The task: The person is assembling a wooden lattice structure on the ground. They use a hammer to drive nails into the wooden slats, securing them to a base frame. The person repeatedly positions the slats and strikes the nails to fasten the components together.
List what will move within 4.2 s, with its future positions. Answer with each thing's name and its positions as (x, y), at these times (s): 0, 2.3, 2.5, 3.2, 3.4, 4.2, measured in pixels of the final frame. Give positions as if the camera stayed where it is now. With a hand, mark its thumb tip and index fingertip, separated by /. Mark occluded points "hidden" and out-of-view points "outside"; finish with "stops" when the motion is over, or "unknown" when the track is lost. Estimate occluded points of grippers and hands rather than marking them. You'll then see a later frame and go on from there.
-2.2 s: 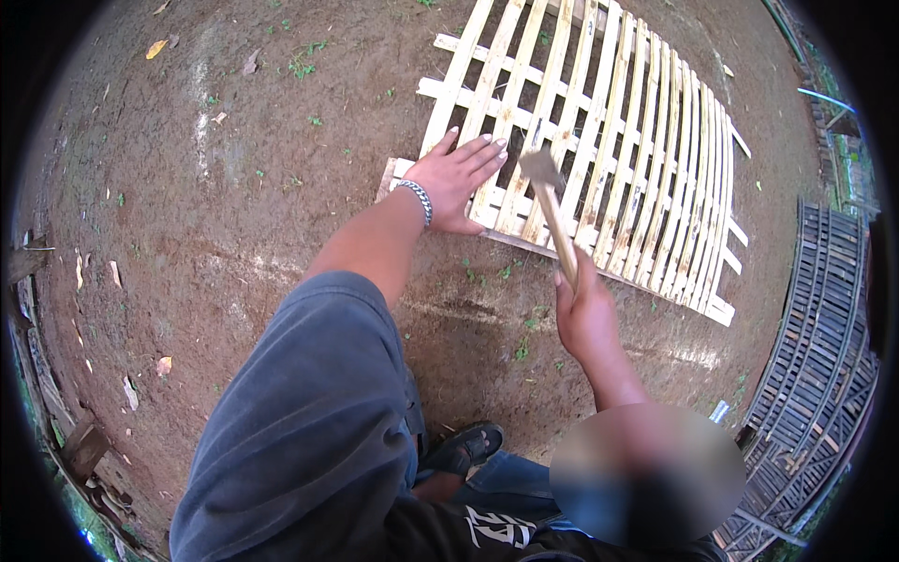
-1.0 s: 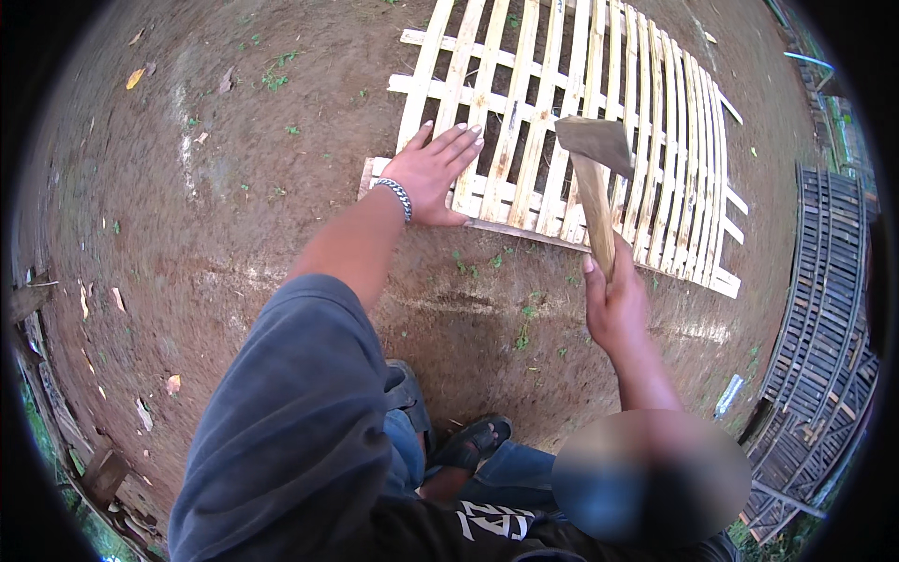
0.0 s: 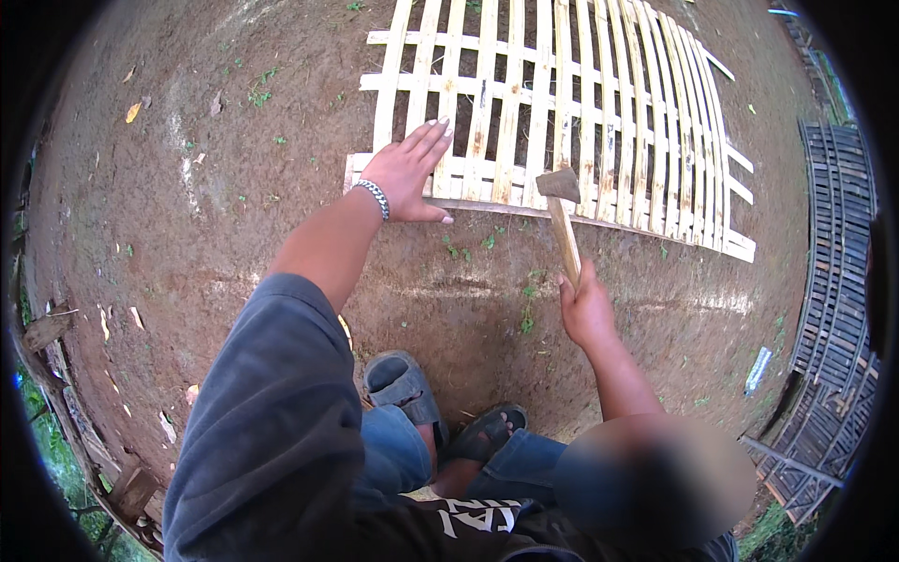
wooden-handled hatchet: (562, 225) (644, 294) (560, 254) (575, 295) (571, 296) (569, 293)
right hand: (562, 281)/(575, 262) (566, 283)/(575, 259) (562, 297)/(570, 278) (553, 322)/(559, 323) (551, 320)/(557, 321) (547, 333)/(558, 322)

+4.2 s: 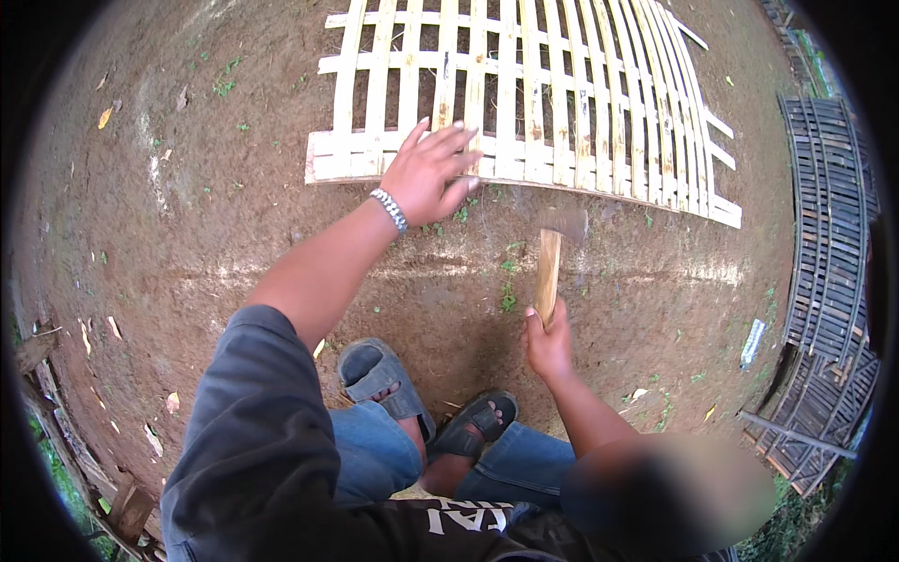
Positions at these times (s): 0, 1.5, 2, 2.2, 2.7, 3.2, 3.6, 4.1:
wooden-handled hatchet: (549, 267) (574, 174) (622, 193) (558, 206) (560, 196) (569, 191) (570, 185) (572, 212)
left hand: (468, 181)/(479, 142) (502, 169)/(510, 115) (498, 185)/(516, 121) unknown
right hand: (530, 310)/(540, 299) (564, 241)/(584, 208) (588, 249)/(608, 225) (565, 256)/(580, 230) (571, 260)/(584, 228) (590, 254)/(595, 216) (600, 251)/(599, 218) (600, 261)/(604, 233)

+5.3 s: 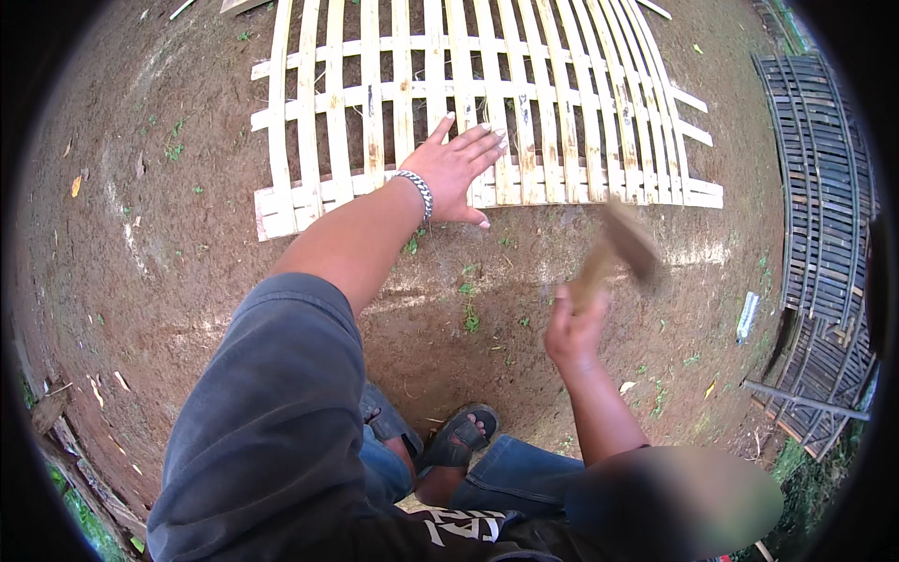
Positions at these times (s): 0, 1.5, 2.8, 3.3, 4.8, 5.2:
wooden-handled hatchet: (601, 260) (552, 222) (541, 185) (537, 204) (560, 230) (546, 236)
right hand: (560, 288)/(577, 269) (567, 281)/(572, 260) (583, 240)/(580, 214) (589, 249)/(581, 231) (558, 291)/(573, 270) (549, 294)/(565, 263)

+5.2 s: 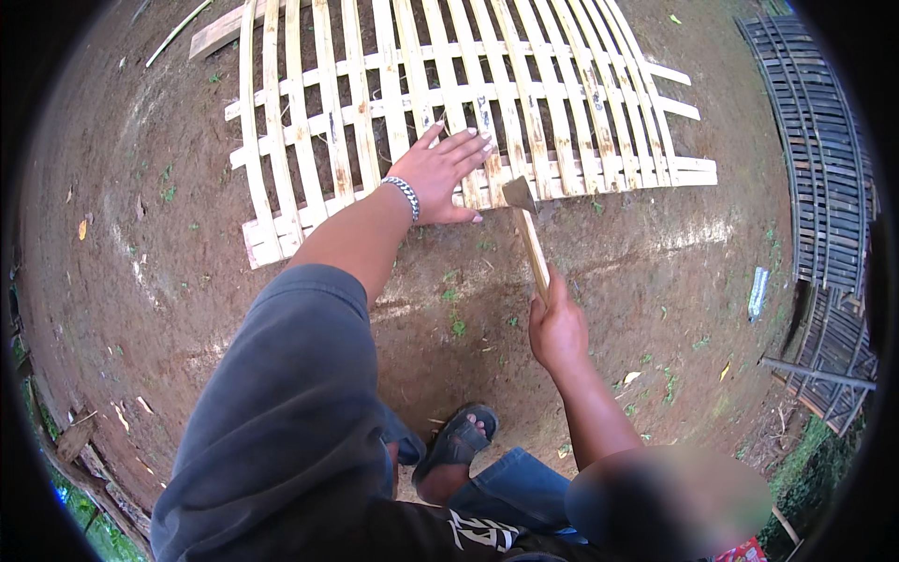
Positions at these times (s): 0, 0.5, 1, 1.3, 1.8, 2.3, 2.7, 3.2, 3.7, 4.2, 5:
wooden-handled hatchet: (530, 236) (545, 207) (551, 234) (551, 230) (555, 235) (559, 203) (547, 199) (603, 194) (560, 218) (640, 230) (674, 257)
right hand: (537, 295)/(551, 262) (573, 274)/(578, 236) (552, 287)/(569, 265) (552, 287)/(565, 266) (556, 291)/(572, 270) (554, 249)/(571, 236) (545, 256)/(564, 240) (574, 259)/(594, 235) (552, 281)/(571, 257) (600, 278)/(618, 263) (588, 283)/(611, 267)

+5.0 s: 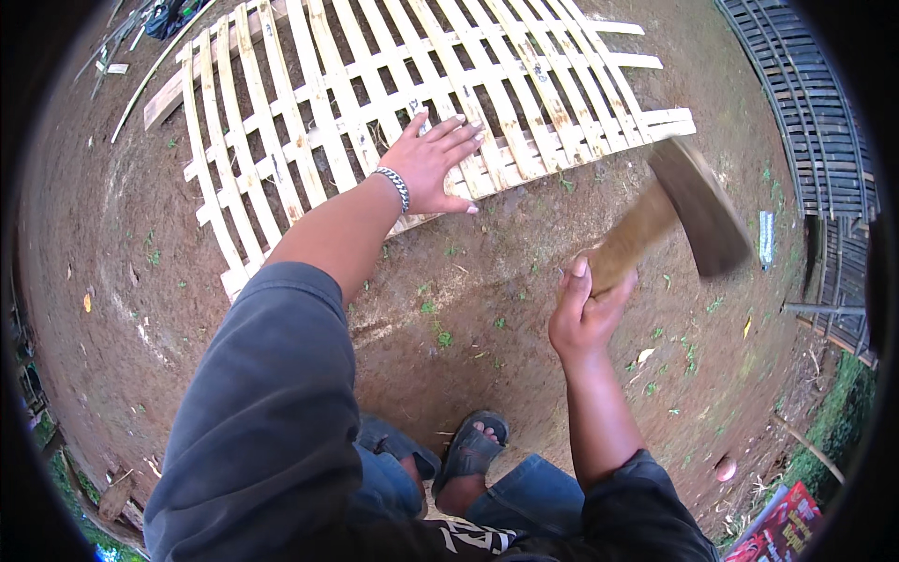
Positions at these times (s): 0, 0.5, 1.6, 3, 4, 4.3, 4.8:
wooden-handled hatchet: (650, 221) (642, 175) (575, 180) (544, 197) (576, 170) (598, 173) (664, 214)
right hand: (560, 268)/(583, 246) (578, 231)/(599, 209) (571, 236)/(589, 219) (551, 224)/(556, 221) (559, 217)/(567, 214) (558, 221)/(569, 219) (626, 230)/(619, 225)

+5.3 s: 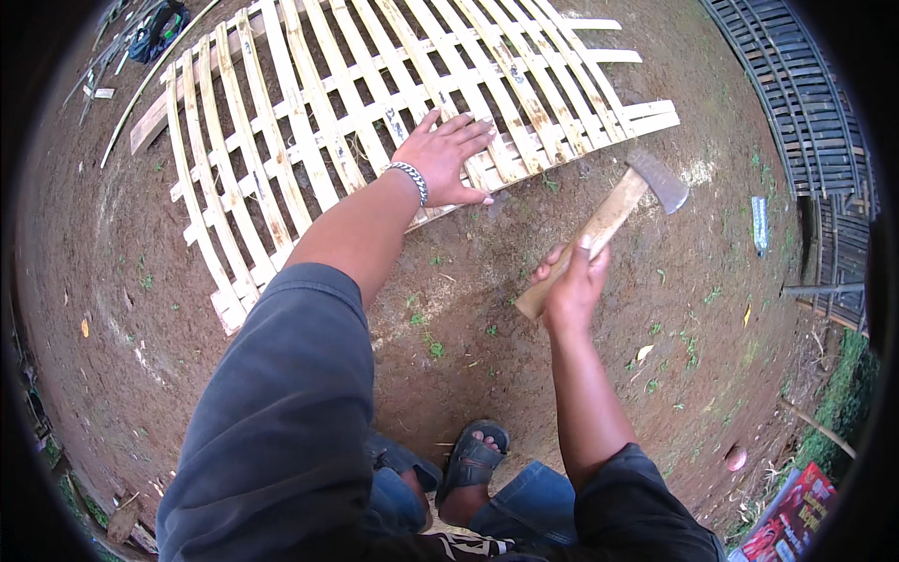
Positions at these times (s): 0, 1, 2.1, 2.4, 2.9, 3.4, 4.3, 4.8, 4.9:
wooden-handled hatchet: (608, 221) (615, 228) (531, 240) (547, 232) (589, 224) (658, 239) (581, 223) (555, 284) (542, 288)
right hand: (564, 241)/(560, 241) (568, 245)/(565, 249) (532, 259)/(532, 265) (542, 252)/(540, 257) (553, 246)/(550, 247) (595, 248)/(599, 244) (544, 258)/(558, 253) (535, 313)/(545, 308) (524, 317)/(532, 311)

